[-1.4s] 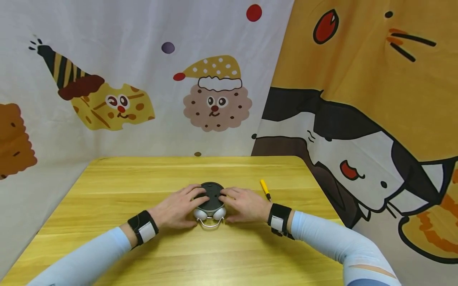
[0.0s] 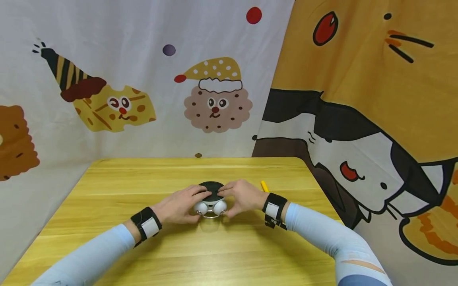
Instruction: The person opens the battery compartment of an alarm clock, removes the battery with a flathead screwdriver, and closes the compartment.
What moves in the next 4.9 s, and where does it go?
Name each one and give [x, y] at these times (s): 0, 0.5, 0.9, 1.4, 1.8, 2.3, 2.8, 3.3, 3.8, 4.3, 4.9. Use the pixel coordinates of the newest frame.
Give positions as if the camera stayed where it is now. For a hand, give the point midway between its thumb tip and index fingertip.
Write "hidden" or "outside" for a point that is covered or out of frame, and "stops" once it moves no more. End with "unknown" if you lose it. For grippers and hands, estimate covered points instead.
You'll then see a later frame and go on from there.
left hand: [208, 206] [211, 200] [209, 198] [210, 194] [211, 191] [211, 188] [209, 183] [208, 181] [207, 183] [208, 185] [208, 189]
right hand: [223, 206] [222, 203] [221, 201] [223, 198] [222, 194] [221, 191] [221, 188] [222, 187] [220, 189] [221, 190] [220, 196]

